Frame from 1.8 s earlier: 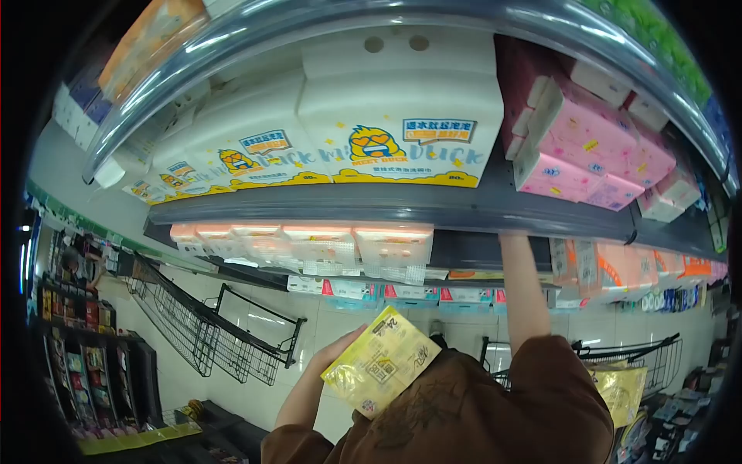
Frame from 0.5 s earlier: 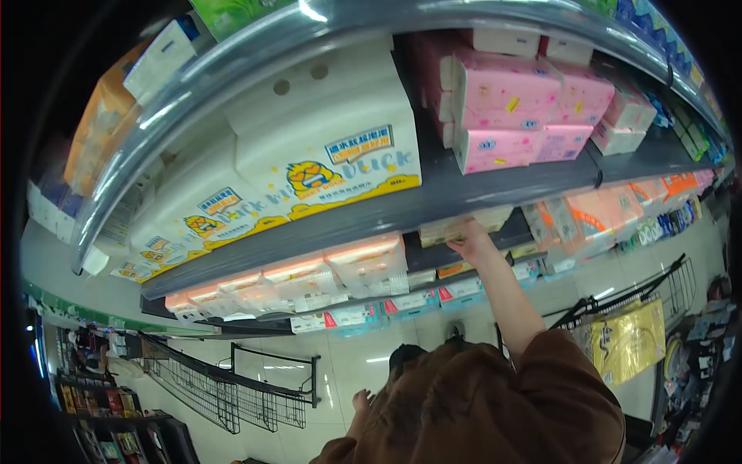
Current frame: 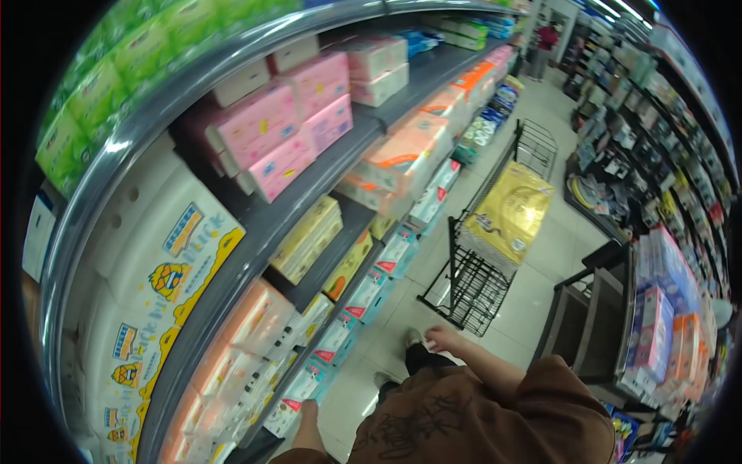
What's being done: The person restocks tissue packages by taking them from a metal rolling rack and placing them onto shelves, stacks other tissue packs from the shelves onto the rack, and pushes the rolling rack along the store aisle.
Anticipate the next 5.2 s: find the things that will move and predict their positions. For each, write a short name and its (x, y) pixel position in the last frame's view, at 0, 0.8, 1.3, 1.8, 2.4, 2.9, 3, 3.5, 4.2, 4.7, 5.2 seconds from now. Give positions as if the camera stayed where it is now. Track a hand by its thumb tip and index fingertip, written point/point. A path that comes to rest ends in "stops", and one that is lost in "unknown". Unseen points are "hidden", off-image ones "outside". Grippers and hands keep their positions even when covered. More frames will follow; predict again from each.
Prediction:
large gold tissue pack: (514, 209) (514, 209) (512, 214) (497, 212) (500, 206) stops
black wire rolling rack: (493, 244) (493, 244) (493, 244) (493, 244) (493, 244) (493, 244) (493, 244) (549, 153) (546, 145) (548, 124) (547, 108)
left hand: (316, 397)/(317, 399) (465, 353)/(464, 352) (514, 259)/(491, 256) (520, 246)/(487, 249) (526, 225)/(508, 228) (584, 158)/(580, 151) (582, 155)/(575, 150) (541, 128)/(533, 126) (524, 123)/(523, 133) (532, 112)/(536, 126) (536, 103)/(541, 114)
right hand: (424, 335)/(422, 336) (536, 397)/(533, 396) (551, 377)/(546, 377) (567, 320)/(563, 323) (553, 245)/(547, 247) (581, 231)/(577, 233) (583, 222)/(579, 225) (599, 220)/(597, 224) (585, 175)/(584, 178) (552, 126)/(550, 129) (517, 107)/(516, 110)

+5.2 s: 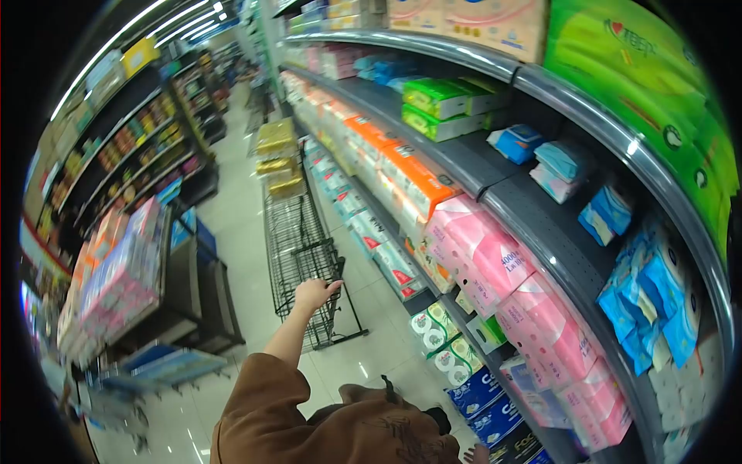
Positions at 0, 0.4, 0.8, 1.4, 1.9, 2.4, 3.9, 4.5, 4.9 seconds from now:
black wire rolling rack: (301, 255) (323, 298) (342, 350) (381, 439) outside outside outside outside outside
left hand: (341, 283)/(324, 294) (389, 356)/(366, 365) (429, 419)/(405, 425) outside outside outside unknown
right hand: (473, 447)/(472, 446) (491, 412)/(490, 408) (463, 441)/(460, 430) outside outside outside unknown

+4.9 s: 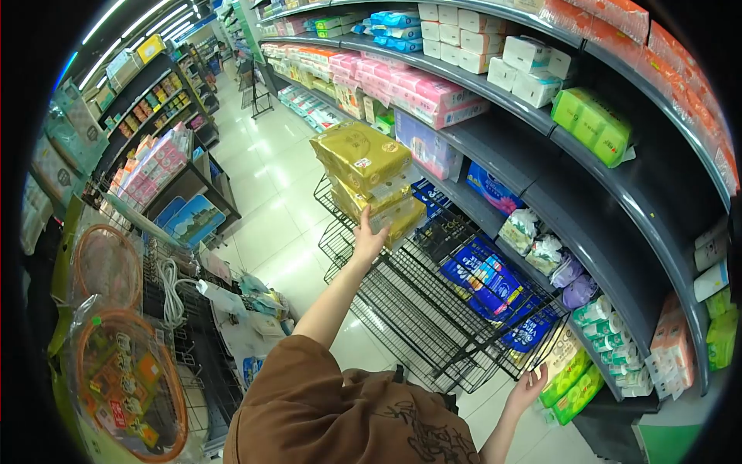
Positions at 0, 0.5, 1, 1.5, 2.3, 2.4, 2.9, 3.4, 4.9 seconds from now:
large gold tissue pack: (361, 154) (361, 155) (361, 155) (367, 163) (394, 236) (387, 236) (372, 291) (466, 312) (687, 180)
large gold tissue pack: (370, 194) (369, 191) (369, 188) (366, 197) (387, 270) (380, 273) (423, 302) (531, 337) (676, 202)
left hand: (388, 227)/(366, 206) (374, 211)/(369, 195) (380, 208)/(374, 195) (384, 221)/(381, 212) (350, 272)/(348, 268) (354, 250)/(351, 248) (339, 302)/(363, 299) (423, 297)/(460, 298) (501, 332)/(502, 320)
right hand: (528, 374)/(544, 365) (514, 375)/(530, 366) (495, 378)/(503, 369) (477, 357)/(480, 348) (435, 281)/(419, 274) (438, 284)/(421, 280) (431, 324)/(424, 315) (542, 382)/(533, 366) (678, 181)/(692, 181)

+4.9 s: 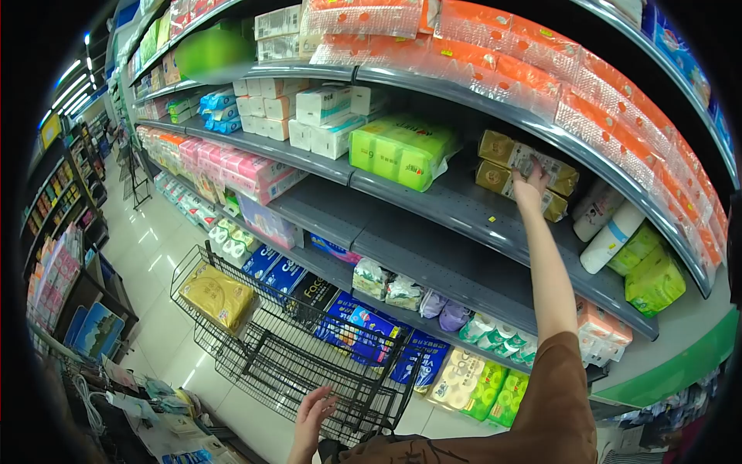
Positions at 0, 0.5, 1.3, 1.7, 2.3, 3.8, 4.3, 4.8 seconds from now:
large gold tissue pack: (217, 296) (217, 296) (215, 295) (210, 304) (387, 423) (509, 204) stops
black wire rolling rack: (296, 342) (296, 342) (296, 342) (296, 342) (296, 342) (296, 342) (294, 360) (288, 354)
left hand: (321, 402)/(324, 389) (246, 383)/(246, 379) (215, 309)/(220, 319) (198, 303)/(200, 316) (307, 435)/(305, 443) outside (399, 454)/(389, 445) (407, 401)/(400, 397)
right hand: (516, 168)/(538, 159) (427, 316)/(424, 303) (346, 431)/(343, 426) (347, 437)/(345, 430) (398, 455)/(400, 439) (485, 463)/(484, 457) (447, 411)/(447, 401) (395, 350)/(393, 328)

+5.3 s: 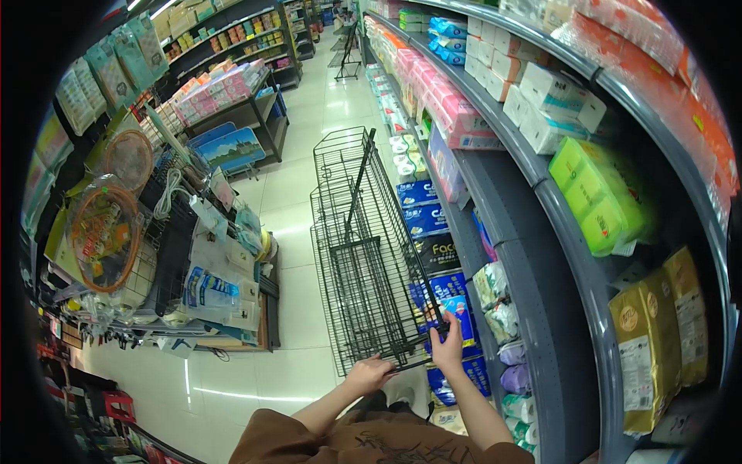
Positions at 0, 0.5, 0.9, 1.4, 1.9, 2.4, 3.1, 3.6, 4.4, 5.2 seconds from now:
black wire rolling rack: (371, 261) (367, 214) (361, 188) (359, 155) (358, 145) (365, 135) stops
left hand: (395, 376)/(390, 369) (380, 286)/(375, 282) (365, 226)/(361, 226) (361, 166)/(356, 169) (313, 173)/(314, 166) (280, 180)/(281, 182) (263, 141)/(264, 145) (270, 122)/(269, 126) (288, 85)/(288, 87) (314, 51)/(314, 53)
right hand: (434, 331)/(448, 313) (418, 251)/(428, 234) (402, 195)/(410, 195) (393, 146)/(399, 146) (392, 123)/(402, 121) (322, 129)/(334, 120) (292, 84)/(294, 84) (319, 93)/(322, 97) (335, 67)/(337, 69) (335, 62)/(336, 65)

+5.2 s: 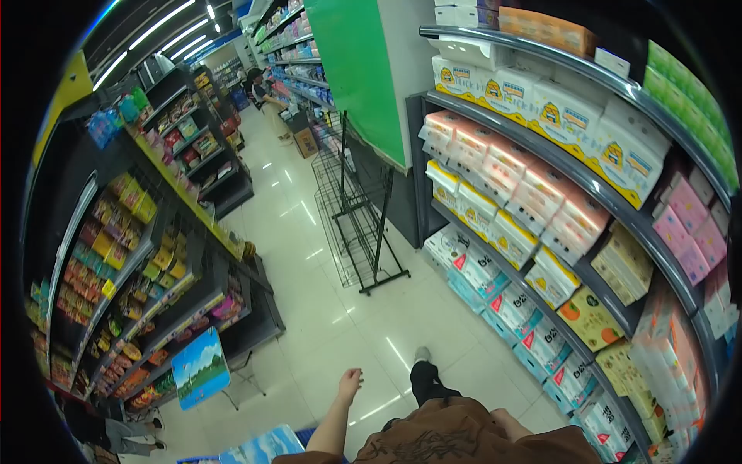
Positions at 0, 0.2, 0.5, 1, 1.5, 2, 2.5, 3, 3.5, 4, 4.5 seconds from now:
black wire rolling rack: (354, 209) (354, 209) (354, 209) (348, 148) (371, 143) (362, 143) (343, 146) (329, 150) (338, 146) (350, 143) (352, 135)
peach and white tissue pack: (441, 128) (441, 128) (441, 128) (441, 128) (441, 128) (441, 128) (441, 128) (441, 128) (441, 128) (441, 128) (420, 133)
left hand: (360, 373)/(361, 371) (358, 343)/(361, 343) (337, 258)/(333, 253) (370, 191)/(376, 187) (407, 189)/(410, 185) (393, 192)/(397, 188) (373, 192)/(378, 189) (348, 209)/(352, 209) (375, 187)/(377, 188) (388, 176)/(388, 181) (379, 164)/(377, 163)
right hand: (488, 413)/(487, 415) (467, 374)/(471, 379) (431, 254)/(431, 255) (454, 315)/(453, 318) (429, 188)/(439, 195) (400, 184)/(422, 173) (378, 182)/(402, 175) (366, 183)/(380, 179) (391, 161)/(400, 156) (436, 145)/(438, 151) (403, 149)/(403, 149)

